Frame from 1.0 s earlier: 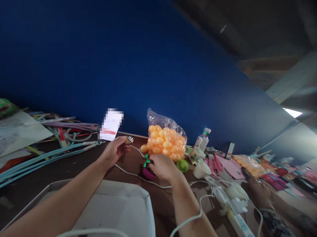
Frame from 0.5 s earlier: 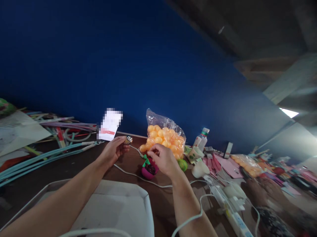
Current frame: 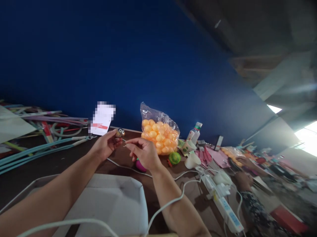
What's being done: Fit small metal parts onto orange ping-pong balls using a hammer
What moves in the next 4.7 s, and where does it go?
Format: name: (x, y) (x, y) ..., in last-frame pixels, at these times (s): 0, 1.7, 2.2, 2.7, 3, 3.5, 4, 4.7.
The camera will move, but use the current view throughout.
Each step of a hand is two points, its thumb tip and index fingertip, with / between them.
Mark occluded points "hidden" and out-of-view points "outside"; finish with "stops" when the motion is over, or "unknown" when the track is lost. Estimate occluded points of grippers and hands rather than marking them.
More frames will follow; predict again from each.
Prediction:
small metal tack: (124, 142) (119, 134) hidden hidden hidden hidden hidden hidden
right hand: (127, 144)/(126, 143) (119, 135)/(120, 134) (121, 137)/(123, 136) (125, 135)/(127, 134) stops

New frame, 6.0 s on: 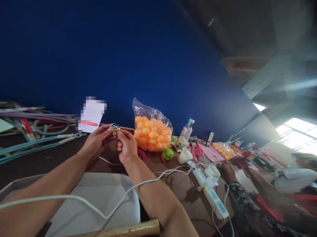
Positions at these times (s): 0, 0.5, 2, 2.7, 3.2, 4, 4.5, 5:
right hand: (119, 132)/(119, 131) (119, 132)/(119, 131) (119, 131)/(119, 131) (119, 132)/(119, 131) (119, 132)/(120, 133) (118, 132)/(121, 135) (118, 131)/(121, 133) (93, 158)/(98, 157)

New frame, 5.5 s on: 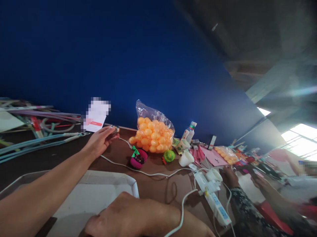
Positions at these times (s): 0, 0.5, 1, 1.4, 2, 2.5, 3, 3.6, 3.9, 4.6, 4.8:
wooden-handled hammer: (112, 202) (117, 179) (132, 157) (132, 157) (133, 157) (132, 156) (133, 156) (130, 157) stops
right hand: outside (114, 185)/(116, 183) (129, 156)/(127, 160) (130, 156)/(129, 161) (130, 156)/(128, 158) (130, 157)/(128, 157) (130, 154)/(128, 158) (128, 157)/(126, 161) stops

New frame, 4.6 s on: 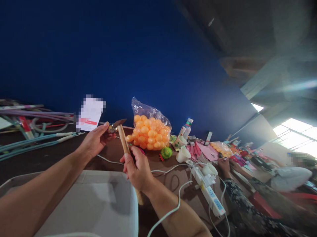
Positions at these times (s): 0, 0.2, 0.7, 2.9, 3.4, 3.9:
small ball covered with metal studs: (111, 129) (111, 129) (102, 124) (105, 128) stops
wooden-handled hammer: (127, 154) (127, 154) (77, 223) (90, 218) stops
left hand: (109, 124)/(110, 127) (109, 124)/(110, 127) (98, 120)/(100, 122) (103, 123)/(105, 126) stops
right hand: (125, 154)/(123, 159) (125, 155)/(122, 159) outside/(86, 220) (111, 141)/(111, 136) unknown

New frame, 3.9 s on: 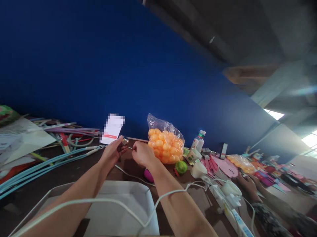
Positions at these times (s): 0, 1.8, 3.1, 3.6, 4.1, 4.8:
small ball covered with metal studs: (125, 142) (128, 143) hidden (131, 142) (135, 144) (136, 145)
small metal tack: (131, 148) (123, 156) (123, 156) (131, 149) (134, 147) hidden
right hand: (134, 151)/(132, 149) (124, 158)/(124, 157) (124, 157)/(125, 157) (134, 148)/(135, 149) (136, 147)/(138, 147) (136, 147)/(138, 148)

